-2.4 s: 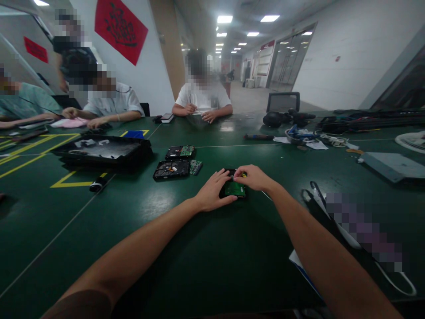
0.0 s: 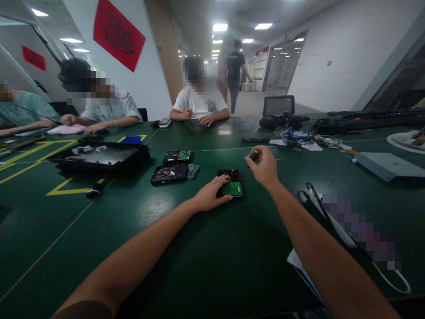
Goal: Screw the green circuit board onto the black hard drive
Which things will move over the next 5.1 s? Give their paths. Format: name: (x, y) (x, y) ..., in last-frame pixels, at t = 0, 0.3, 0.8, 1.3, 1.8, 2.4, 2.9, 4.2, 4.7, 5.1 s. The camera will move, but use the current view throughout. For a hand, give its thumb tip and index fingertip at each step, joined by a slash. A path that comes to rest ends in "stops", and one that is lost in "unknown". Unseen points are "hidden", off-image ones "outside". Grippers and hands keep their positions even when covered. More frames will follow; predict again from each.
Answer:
yellow and black screwdriver: (254, 156) (246, 157) (247, 158) (247, 159) (244, 160) (242, 160) stops
right hand: (248, 158)/(252, 149) (243, 162)/(243, 150) (244, 163)/(247, 148) (245, 165)/(249, 148) (240, 166)/(249, 149) (238, 167)/(248, 150) (237, 168)/(245, 151) stops

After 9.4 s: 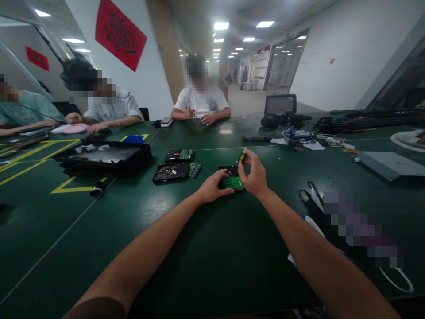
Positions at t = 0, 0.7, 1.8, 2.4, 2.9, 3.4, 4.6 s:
right hand: (240, 165)/(245, 149) (239, 165)/(244, 148) (244, 161)/(243, 150) (238, 157)/(240, 154) (243, 153)/(239, 156) (239, 154)/(242, 154) (241, 173)/(244, 158)

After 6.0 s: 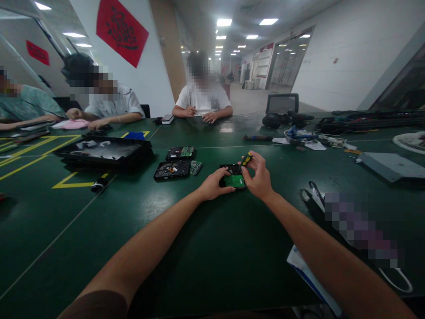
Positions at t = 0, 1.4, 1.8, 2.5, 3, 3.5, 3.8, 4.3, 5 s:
left hand: (233, 191)/(232, 175) (241, 195)/(238, 179) stops
right hand: (244, 169)/(251, 151) (252, 168)/(259, 150) (249, 171)/(258, 153) stops

